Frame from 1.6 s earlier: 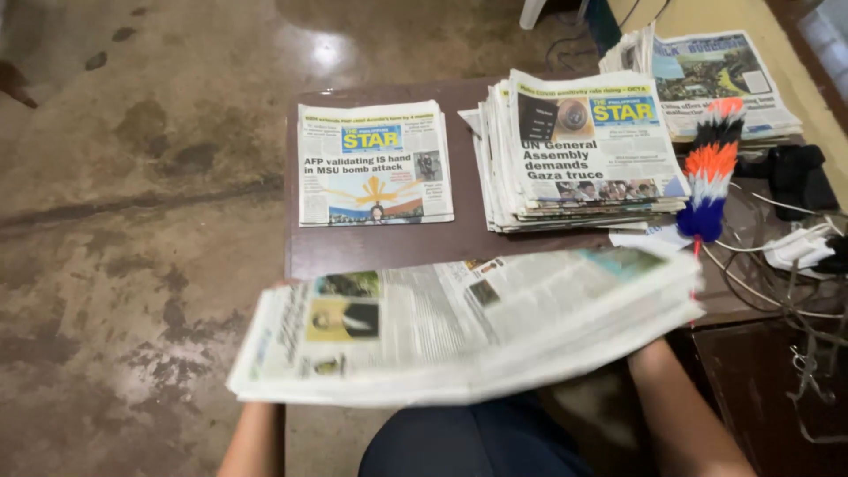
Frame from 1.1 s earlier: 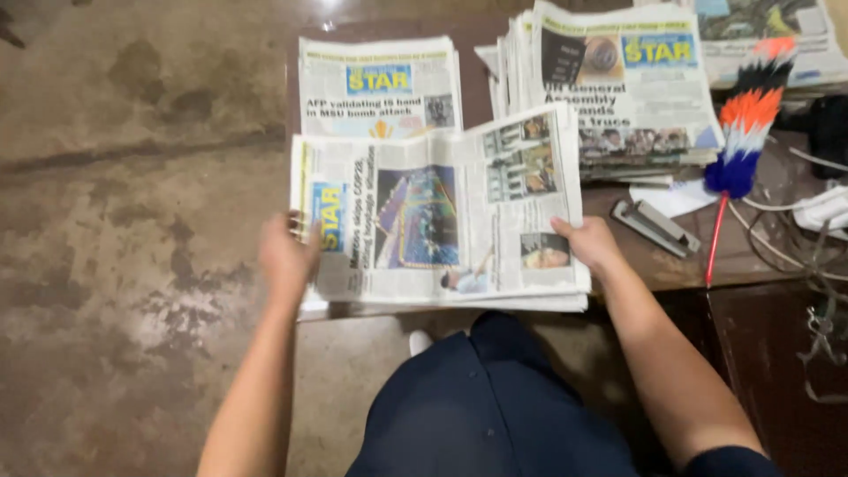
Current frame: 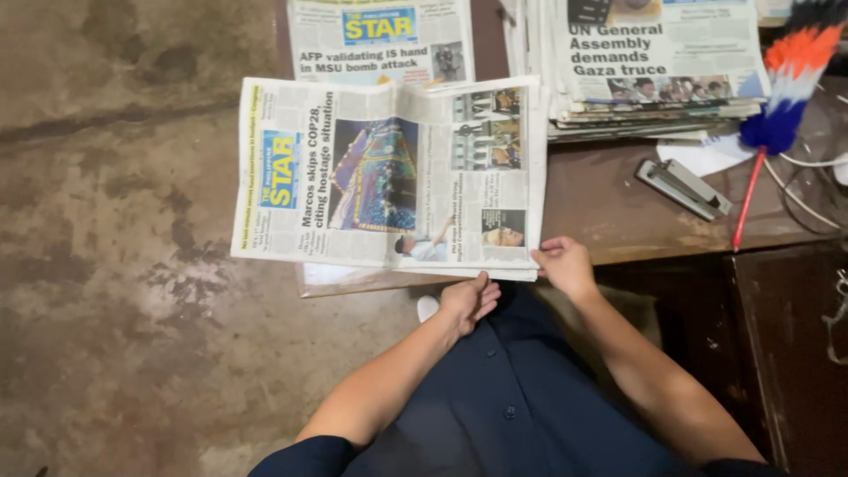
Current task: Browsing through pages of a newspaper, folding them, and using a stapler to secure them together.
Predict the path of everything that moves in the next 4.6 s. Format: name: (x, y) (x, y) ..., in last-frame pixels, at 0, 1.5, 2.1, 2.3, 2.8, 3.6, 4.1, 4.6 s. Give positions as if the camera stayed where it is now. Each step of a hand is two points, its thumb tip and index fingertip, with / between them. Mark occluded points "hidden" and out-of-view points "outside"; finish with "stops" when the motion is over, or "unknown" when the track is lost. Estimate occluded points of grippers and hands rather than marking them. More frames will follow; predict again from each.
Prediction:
newspaper with 'Marcos skips COP28' headline: (391, 179) (380, 190) (381, 194) (386, 194) (386, 193) (384, 207) (386, 231) (381, 232)
left hand: (484, 270)/(488, 282) (486, 285)/(490, 290) (481, 281)/(491, 289) (475, 280)/(486, 290) (358, 256)/(377, 249) (361, 258)/(360, 268) (364, 289)/(368, 294) (354, 294)/(364, 297)
right hand: (535, 254)/(546, 250) (525, 275)/(527, 280) (527, 270)/(533, 275) (517, 270)/(515, 286) (508, 277)/(510, 287) (504, 304)/(508, 305) (424, 173)/(434, 147) (411, 173)/(417, 162)

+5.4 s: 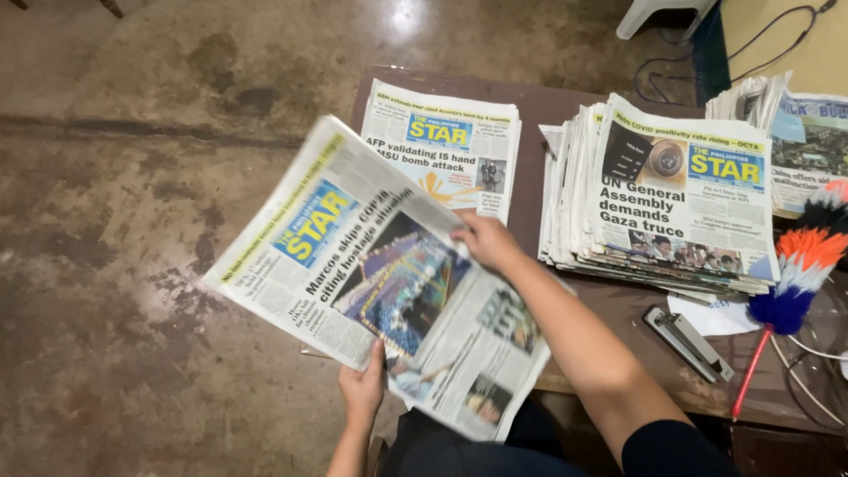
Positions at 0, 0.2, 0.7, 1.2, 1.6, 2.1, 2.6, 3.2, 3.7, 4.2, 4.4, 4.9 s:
newspaper with 'Marcos skips COP28' headline: (404, 291) (410, 294) (404, 282) (398, 275) (386, 288) (373, 266) (396, 256) stops
left hand: (377, 348)/(374, 346) (385, 341)/(381, 344) (386, 338)/(380, 338) (375, 340)/(372, 340) (367, 346)/(364, 342) (372, 337)/(369, 337) (430, 328)/(422, 338) (429, 331)/(427, 340) (431, 332)/(427, 338) (452, 350)/(444, 350) (445, 353)/(439, 354) (447, 356)/(437, 340)
right hand: (456, 230)/(458, 234) (443, 222)/(438, 219) (440, 278)/(440, 254) (502, 362)/(518, 337) (503, 387)/(497, 378) (513, 345)/(521, 339) (511, 331)/(516, 342) (476, 359)/(475, 345) (481, 351)/(477, 339) (473, 357)/(469, 347) (477, 354)/(477, 351) (469, 356)/(477, 349)

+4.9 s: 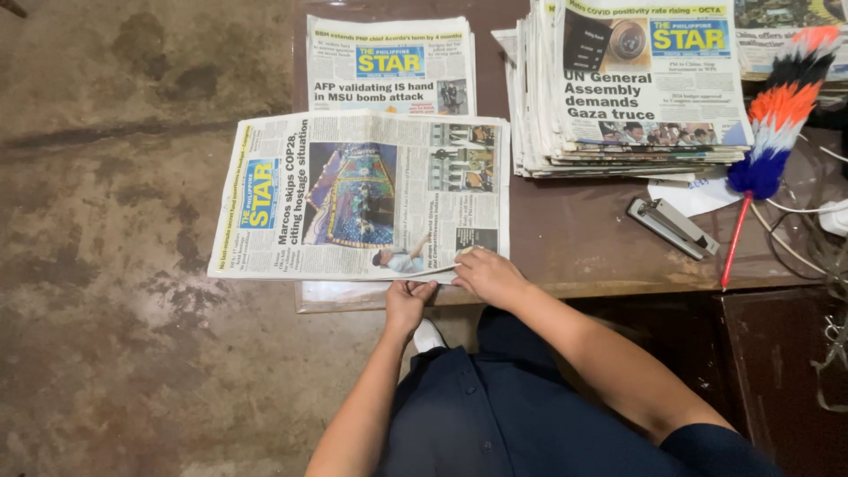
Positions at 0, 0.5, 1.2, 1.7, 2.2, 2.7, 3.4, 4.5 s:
right hand: (452, 279)/(459, 271) (450, 280)/(459, 273) (447, 281)/(458, 274) (451, 279)/(454, 272) (453, 279)/(453, 272) (453, 282)/(452, 274) (457, 274)/(456, 270) (496, 278)/(491, 270)

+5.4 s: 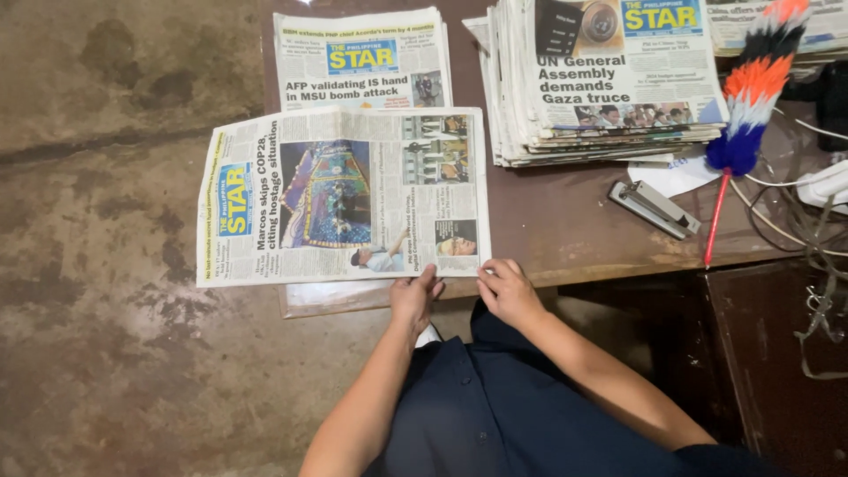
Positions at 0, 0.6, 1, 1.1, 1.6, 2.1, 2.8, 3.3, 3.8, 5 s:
newspaper with 'Marcos skips COP28' headline: (344, 196) (354, 211) (358, 217) (359, 218) (360, 220) (361, 221) (366, 225) (366, 226) (365, 231) (362, 220)
grey metal stapler: (655, 209) (655, 209) (655, 209) (655, 209) (655, 209) (646, 219) (532, 317) (525, 316) (525, 321) (524, 280)
left hand: (430, 267)/(425, 272) (441, 279)/(436, 285) (448, 279)/(444, 287) (453, 280)/(449, 288) (478, 289)/(472, 296) (478, 286)/(473, 296) (493, 272)/(488, 283) (496, 273)/(491, 280) (524, 263)/(516, 272) (428, 275)/(434, 284)
right hand: (477, 282)/(474, 273) (496, 269)/(493, 283) (501, 272)/(496, 281) (504, 273)/(497, 280) (512, 270)/(511, 286) (634, 234)/(653, 218) (535, 266)/(522, 291) (529, 269)/(519, 295) (527, 276)/(517, 295) (506, 264)/(515, 268)

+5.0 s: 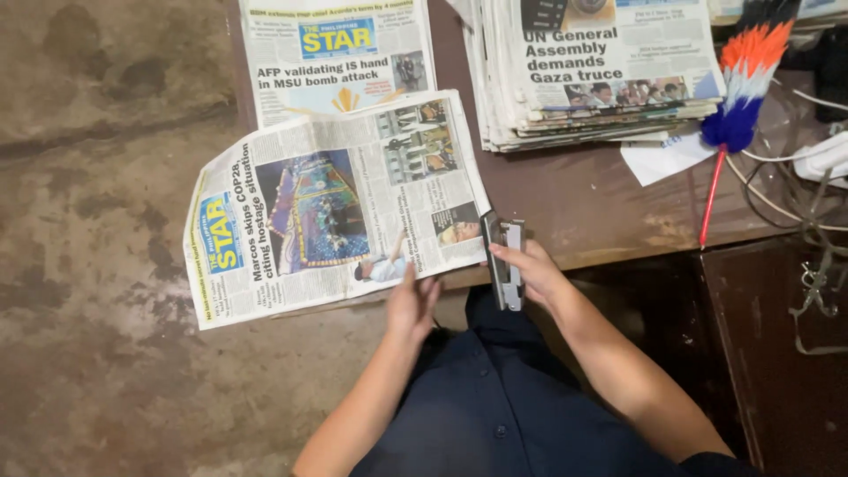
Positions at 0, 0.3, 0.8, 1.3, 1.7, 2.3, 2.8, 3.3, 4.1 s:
newspaper with 'Marcos skips COP28' headline: (338, 209) (343, 212) (353, 224) (357, 223) (357, 223) (353, 226) (355, 229) (366, 225) (355, 224)
grey metal stapler: (505, 262) (521, 249) (464, 315) (457, 314) (458, 312) (459, 313) (460, 317) (473, 310) (467, 272)
left hand: (410, 262)/(416, 271) (402, 277)/(403, 283) (415, 275)/(419, 283) (419, 280)/(427, 285) (417, 278)/(425, 284) (442, 271)/(445, 273) (440, 274)/(441, 281) (371, 304)/(380, 298) (304, 325)/(310, 314)
right hand: (487, 247)/(496, 251) (489, 250)/(514, 246) (446, 273)/(449, 301) (442, 269)/(452, 299) (441, 270)/(448, 302) (445, 272)/(450, 297) (446, 274)/(451, 303) (458, 270)/(470, 299) (462, 268)/(455, 244)

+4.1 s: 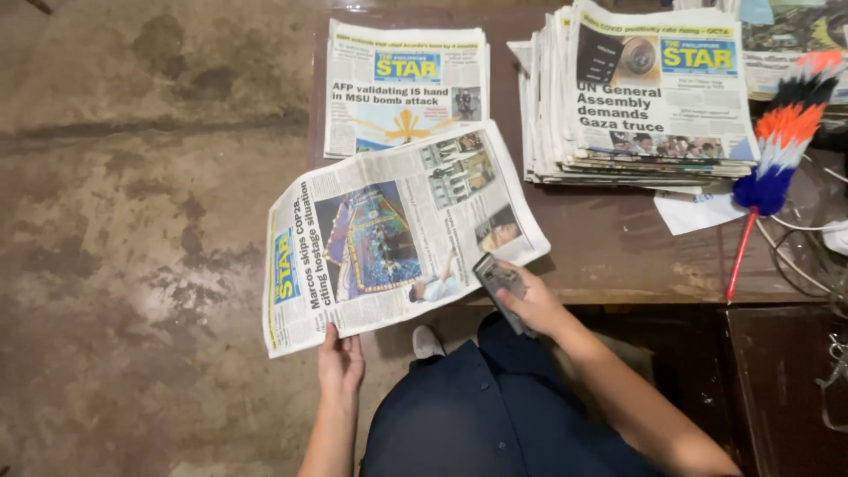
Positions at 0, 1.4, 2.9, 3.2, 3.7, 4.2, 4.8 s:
newspaper with 'Marcos skips COP28' headline: (395, 236) (415, 205) stops
grey metal stapler: (505, 294) (441, 333) (447, 332) (444, 334) (443, 332) (443, 331) (456, 334)
left hand: (332, 326)/(337, 315) (398, 309)/(409, 318) (409, 303)/(407, 309) (410, 304)/(403, 306) (410, 295)/(410, 301) (428, 293)/(423, 294) (395, 294)/(404, 302)
right hand: (499, 289)/(493, 267) (417, 294)/(429, 321) (429, 293)/(438, 320) (426, 297)/(438, 323) (427, 295)/(437, 321) (439, 289)/(434, 313) (439, 295)/(442, 323)

